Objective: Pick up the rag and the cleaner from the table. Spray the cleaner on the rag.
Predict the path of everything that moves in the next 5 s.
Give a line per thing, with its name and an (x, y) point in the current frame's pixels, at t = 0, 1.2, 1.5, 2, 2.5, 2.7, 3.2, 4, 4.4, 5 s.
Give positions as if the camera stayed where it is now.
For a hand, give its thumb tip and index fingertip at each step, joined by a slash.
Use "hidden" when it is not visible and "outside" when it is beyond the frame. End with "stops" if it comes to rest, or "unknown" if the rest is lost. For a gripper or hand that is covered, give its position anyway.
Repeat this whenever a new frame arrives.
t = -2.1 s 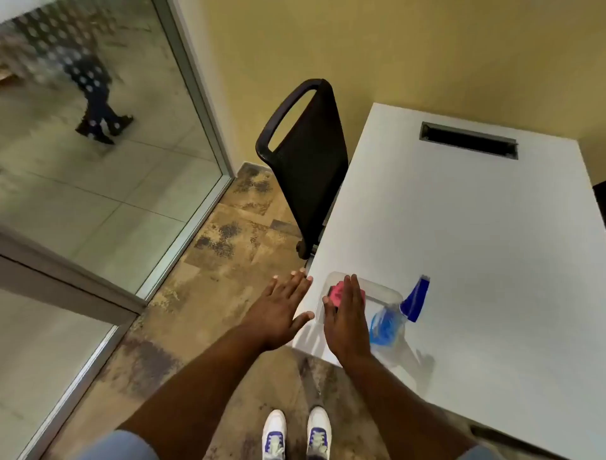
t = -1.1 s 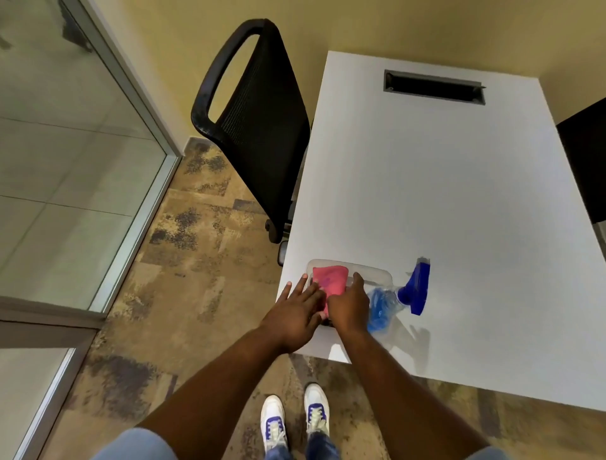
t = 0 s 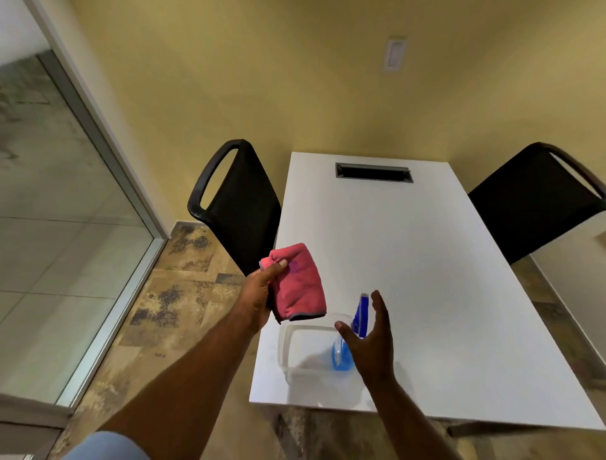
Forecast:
pink rag with grey trim: (297, 282) (278, 213) (239, 125) (170, 60) (164, 77) (166, 81) (153, 72) (206, 145) (234, 186) (278, 255)
blue cleaner spray bottle: (348, 341) (339, 295) (306, 271) (249, 235) (242, 248) (246, 254) (238, 297) (240, 258) (297, 284) (332, 319)
left hand: (288, 267)/(291, 266) (265, 183)/(270, 187) (224, 85)/(237, 93) (139, 1)/(162, 14) (130, 29)/(145, 34) (129, 30)/(146, 36) (105, 18)/(128, 27) (195, 111)/(205, 109) (223, 164)/(228, 159) (265, 234)/(270, 236)
right hand: (336, 328)/(372, 297) (330, 223)/(341, 241) (275, 134)/(286, 168) (187, 64)/(210, 119) (192, 85)/(215, 129) (198, 96)/(218, 128) (186, 151)/(210, 174) (216, 130)/(235, 168) (284, 213)/(302, 217) (324, 276)/(343, 282)

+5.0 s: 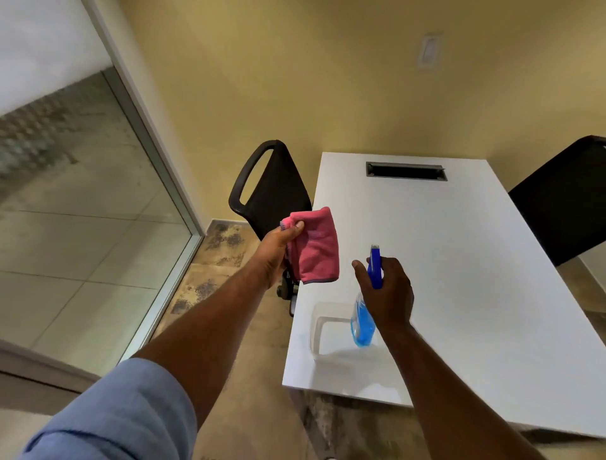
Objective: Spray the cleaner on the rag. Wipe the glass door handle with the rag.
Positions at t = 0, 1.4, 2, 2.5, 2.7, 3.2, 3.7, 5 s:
pink rag with grey trim: (314, 246) (328, 240) (239, 172) (0, 131) outside outside outside outside
blue cleaner spray bottle: (365, 305) (385, 356) (385, 356) hidden hidden hidden hidden hidden
left hand: (303, 225)/(306, 228) (315, 215)/(319, 217) (212, 139)/(224, 135) outside/(8, 123) outside outside outside outside
right hand: (357, 266)/(376, 272) (351, 240)/(361, 220) (249, 149)/(255, 139) (6, 94)/(9, 83) outside outside outside outside

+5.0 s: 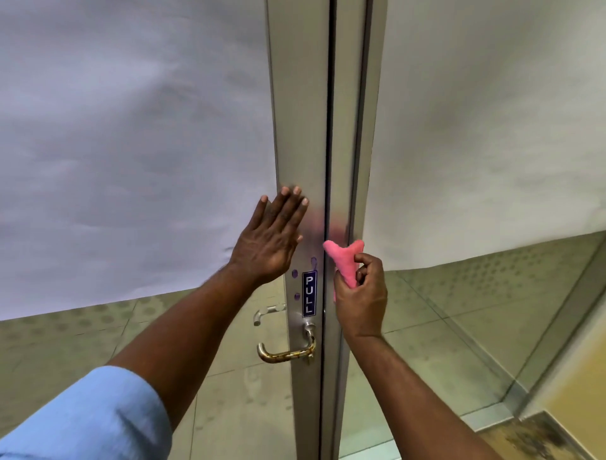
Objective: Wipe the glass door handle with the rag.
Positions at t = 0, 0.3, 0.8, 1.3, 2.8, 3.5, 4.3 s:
pink rag with grey trim: (345, 260) (320, 261) (316, 263) (307, 272) (317, 317) (315, 268) (357, 273)
left hand: (298, 232)/(300, 196) (297, 231)/(299, 196) (297, 230)/(300, 197) (296, 230)/(299, 197) (310, 243)/(307, 215) (291, 242)/(288, 244) (283, 237)/(283, 204)
right hand: (332, 269)/(351, 260) (309, 269)/(321, 260) (313, 278)/(317, 260) (307, 292)/(300, 276) (328, 294)/(317, 282) (344, 270)/(342, 259) (343, 280)/(358, 270)

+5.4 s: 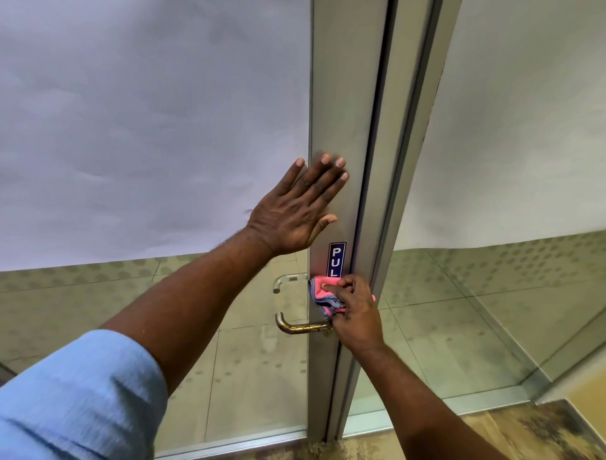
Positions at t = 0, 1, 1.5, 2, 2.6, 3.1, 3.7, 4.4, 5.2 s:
pink rag with grey trim: (329, 294) (297, 324) (316, 318) (273, 330) (295, 341) (326, 324) (291, 343) (327, 316) (332, 338)
left hand: (334, 212)/(339, 167) (336, 214)/(341, 169) (337, 213)/(341, 169) (336, 213)/(339, 169) (336, 213)/(337, 169) (337, 214)/(339, 169) (339, 214)/(338, 167) (338, 215)/(338, 169) (325, 269)/(321, 245)
right hand: (329, 313)/(326, 288) (295, 344)/(295, 319) (311, 334)/(318, 308) (267, 355)/(264, 324) (304, 364)/(283, 338) (318, 337)/(332, 312) (295, 341)/(291, 331) (315, 333)/(335, 309) (346, 332)/(344, 314)

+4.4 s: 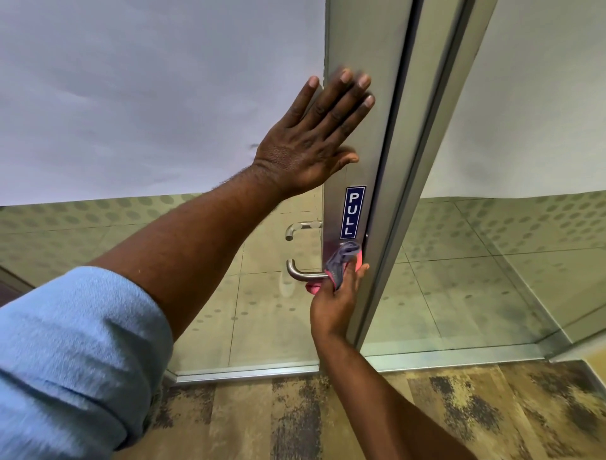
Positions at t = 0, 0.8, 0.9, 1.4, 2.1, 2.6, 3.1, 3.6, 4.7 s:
pink rag with grey trim: (340, 266) (342, 287) (343, 281) (325, 277) (353, 277) (378, 271) (297, 268) (340, 262) (464, 390)
left hand: (358, 151)/(361, 92) (338, 213)/(335, 187) (333, 246)/(334, 229) (308, 261)/(324, 255) (339, 256)/(330, 226) (346, 172)/(363, 121) (346, 161)/(362, 115) (345, 169)/(363, 116) (464, 398)/(461, 347)
right hand: (326, 281)/(350, 259) (357, 282)/(358, 263) (357, 276)/(361, 257) (334, 289)/(330, 277) (342, 279)/(365, 258) (362, 281)/(392, 253) (291, 284)/(301, 251) (331, 267)/(347, 244) (502, 369)/(502, 345)

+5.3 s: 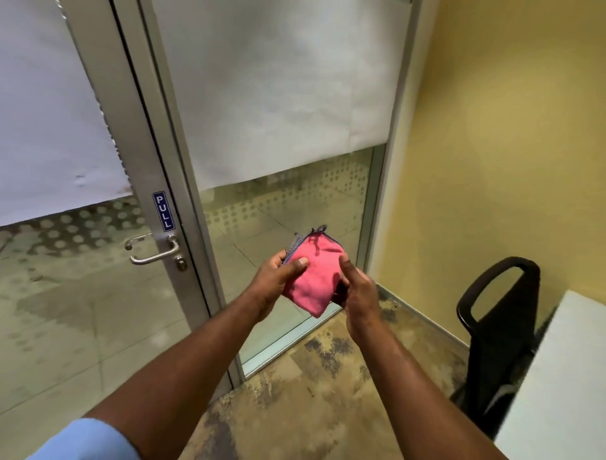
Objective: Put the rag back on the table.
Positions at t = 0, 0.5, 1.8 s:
pink rag with grey trim: (314, 271) (407, 321) outside
left hand: (307, 264)/(303, 257) (402, 310)/(394, 291) outside
right hand: (339, 257)/(330, 267) (429, 307)/(446, 306) outside

